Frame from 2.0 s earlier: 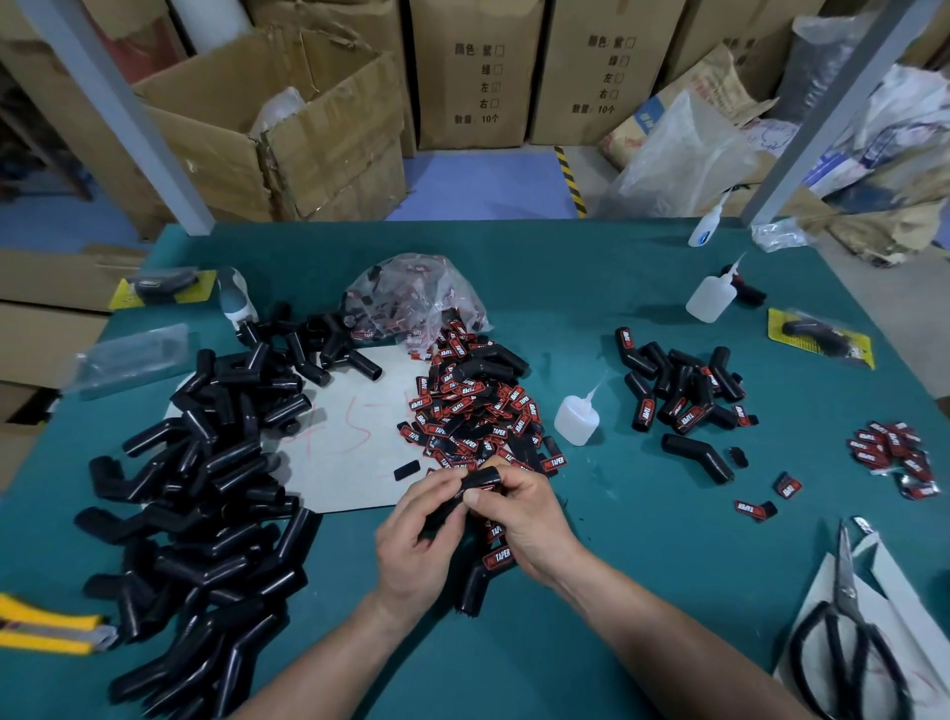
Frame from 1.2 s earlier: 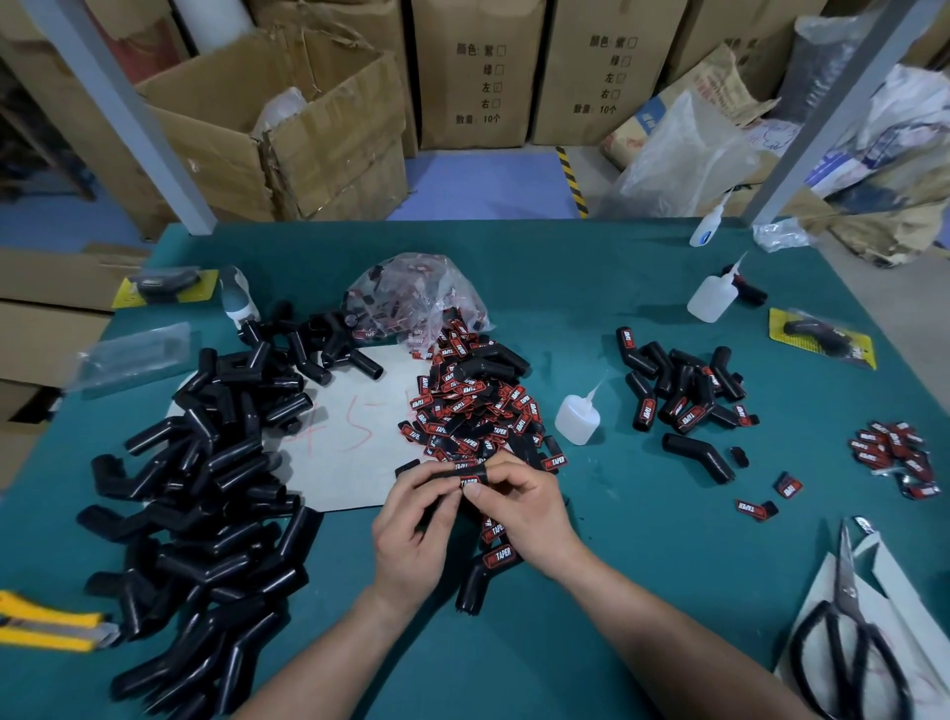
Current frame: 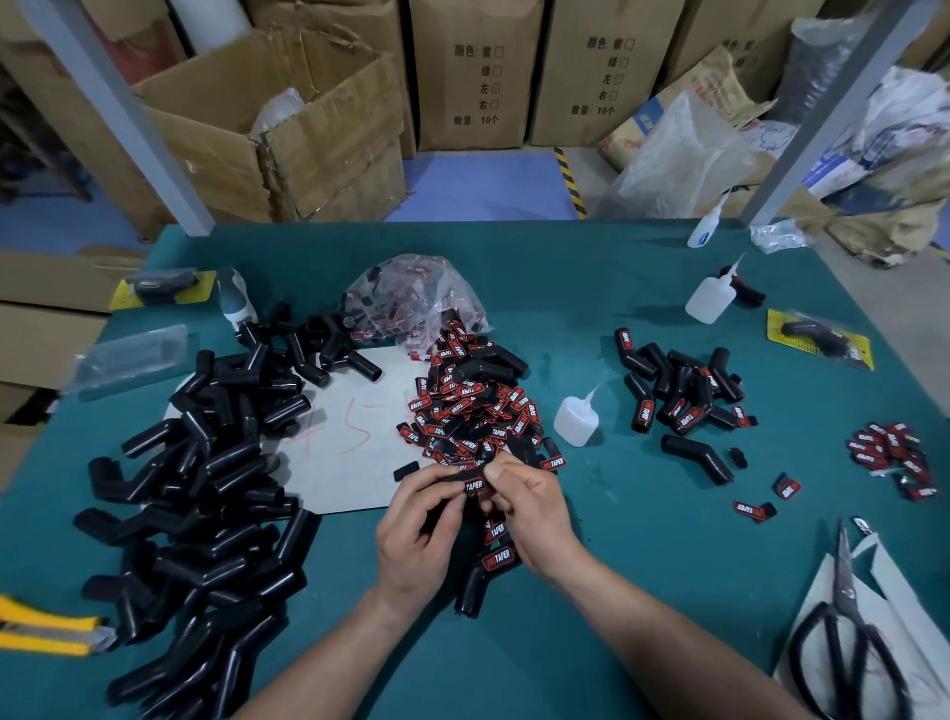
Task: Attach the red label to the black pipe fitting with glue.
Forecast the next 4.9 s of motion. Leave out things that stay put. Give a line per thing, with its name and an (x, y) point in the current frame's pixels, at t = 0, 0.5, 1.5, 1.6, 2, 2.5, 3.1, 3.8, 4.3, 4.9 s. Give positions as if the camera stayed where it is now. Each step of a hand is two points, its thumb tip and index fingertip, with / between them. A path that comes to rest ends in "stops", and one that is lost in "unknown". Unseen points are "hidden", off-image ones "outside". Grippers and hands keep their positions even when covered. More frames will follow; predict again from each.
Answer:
right hand: (483, 468)/(490, 506) (468, 480)/(478, 505) (476, 474)/(481, 503) (477, 475)/(484, 502) (479, 471)/(482, 498) (480, 469)/(475, 489) (469, 490)/(479, 501) (473, 487)/(479, 498) (469, 491)/(483, 511) (467, 498)/(474, 512)

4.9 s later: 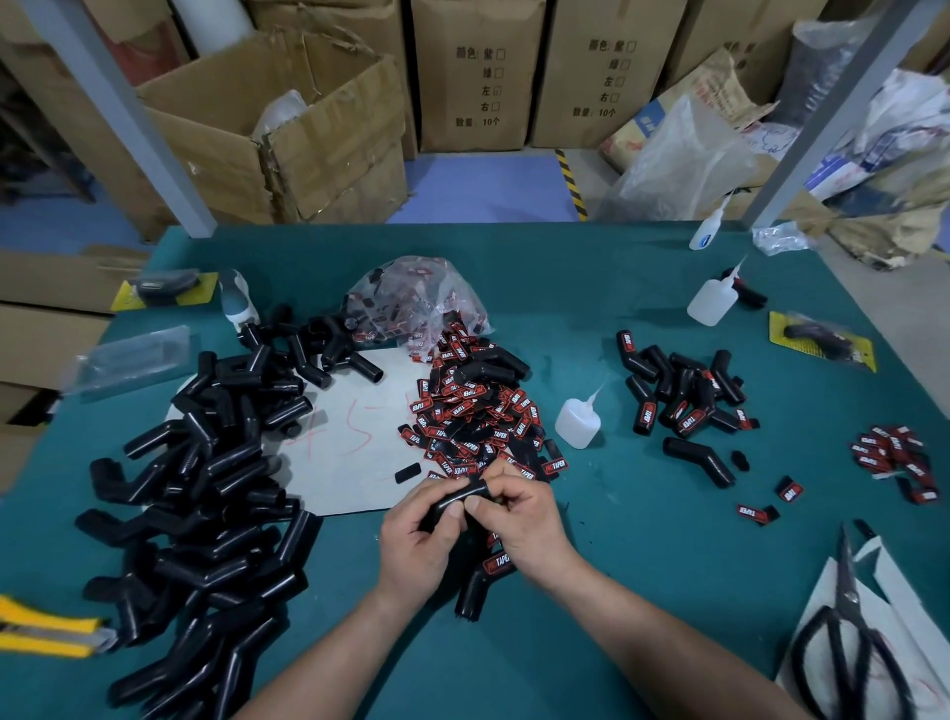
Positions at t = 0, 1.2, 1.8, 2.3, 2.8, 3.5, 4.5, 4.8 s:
right hand: (469, 500)/(475, 515) (475, 495)/(484, 505) (474, 484)/(472, 499) (481, 476)/(480, 506) (465, 485)/(465, 494) (475, 486)/(483, 491) (464, 496)/(465, 504) (464, 492)/(466, 501)

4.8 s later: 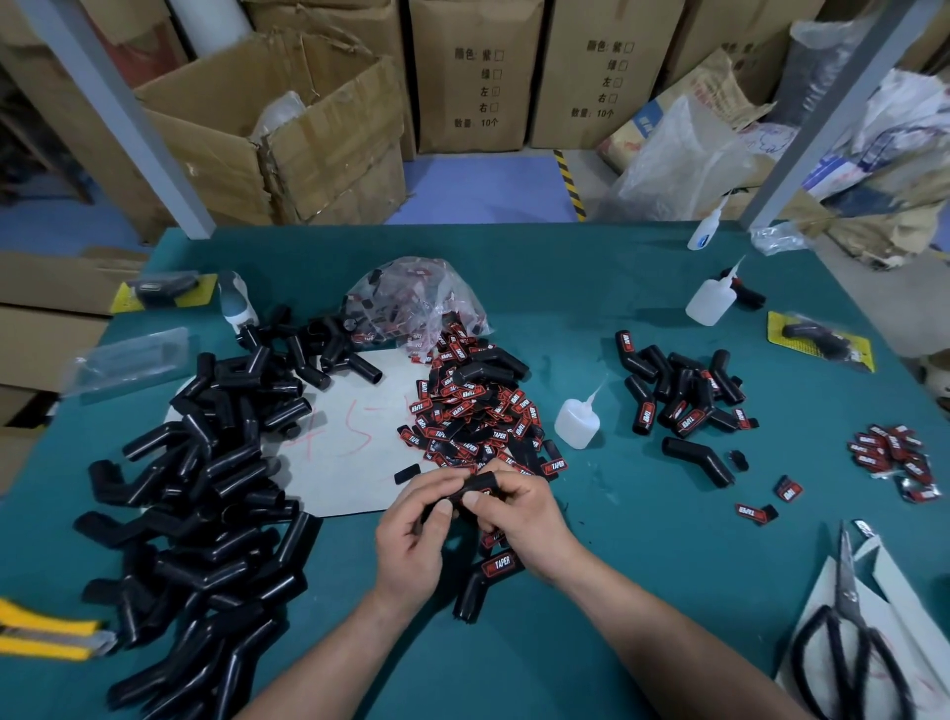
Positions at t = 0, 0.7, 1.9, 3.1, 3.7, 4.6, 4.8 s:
black pipe fitting with red label: (462, 490) (465, 494) (458, 492) (458, 485) (459, 488) (482, 523) (482, 528)
black pipe fitting with red label: (479, 579) (479, 579) (479, 579) (479, 579) (479, 579) (479, 579) (493, 600)
left hand: (443, 493)/(458, 473) (449, 497)/(466, 477) (451, 496)/(456, 483) (457, 494)/(458, 465) (460, 493)/(461, 473) (479, 519)/(470, 518) (470, 528)/(468, 523)
right hand: (463, 493)/(466, 502) (460, 503)/(462, 505) (463, 496)/(461, 501) (469, 488)/(466, 497) (483, 475)/(478, 490) (473, 527)/(475, 518) (477, 525)/(481, 523)

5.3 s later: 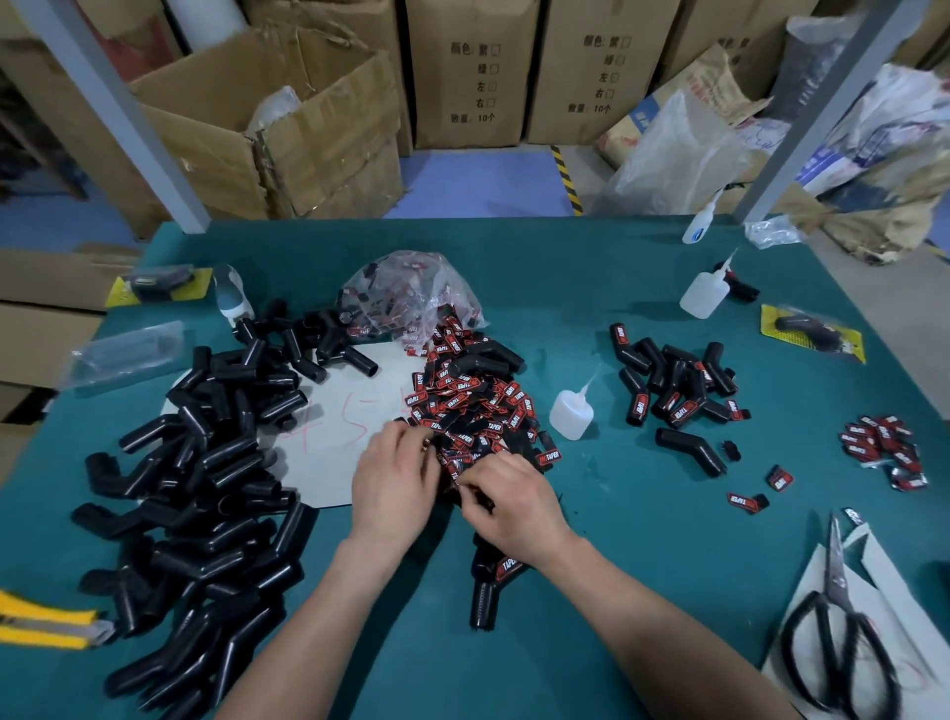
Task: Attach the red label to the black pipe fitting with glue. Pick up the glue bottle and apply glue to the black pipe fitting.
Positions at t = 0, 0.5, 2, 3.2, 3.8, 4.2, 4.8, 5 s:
plain black pipe fitting: (347, 355) (380, 387) (437, 447) (449, 444) stops
left hand: (424, 451)/(421, 439) (402, 405)/(400, 397) (442, 458)/(435, 429) (452, 457)/(445, 429) (456, 465)/(449, 439) stops
right hand: (466, 485)/(465, 481) (480, 458)/(478, 450) (548, 414)/(561, 403) (572, 413)/(567, 417) (577, 414)/(566, 425) (568, 414)/(566, 429) (573, 417)/(568, 425) (571, 417)/(568, 421)

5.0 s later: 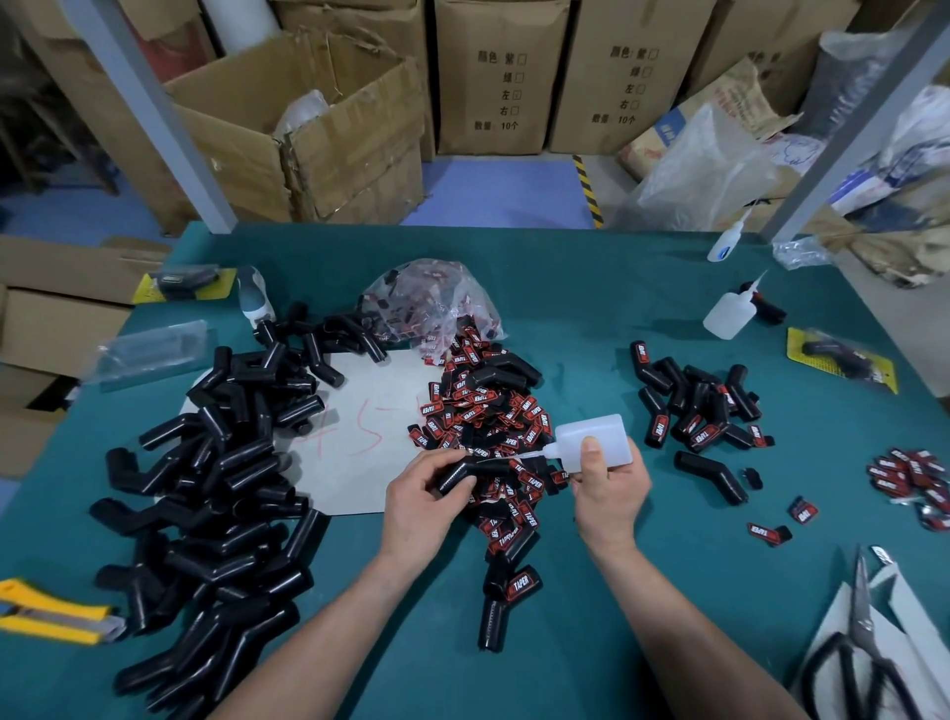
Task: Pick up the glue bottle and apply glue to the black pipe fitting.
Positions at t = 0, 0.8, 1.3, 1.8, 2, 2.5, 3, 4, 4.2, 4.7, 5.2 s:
right hand: (589, 437)/(586, 441) (587, 434)/(585, 441) (587, 434)/(586, 439) (587, 437)/(586, 450) (584, 436)/(583, 444) (585, 437)/(585, 442) (584, 439)/(584, 450) (584, 440)/(584, 453) (585, 440)/(582, 450) (586, 440)/(586, 448) (583, 444)/(589, 460)

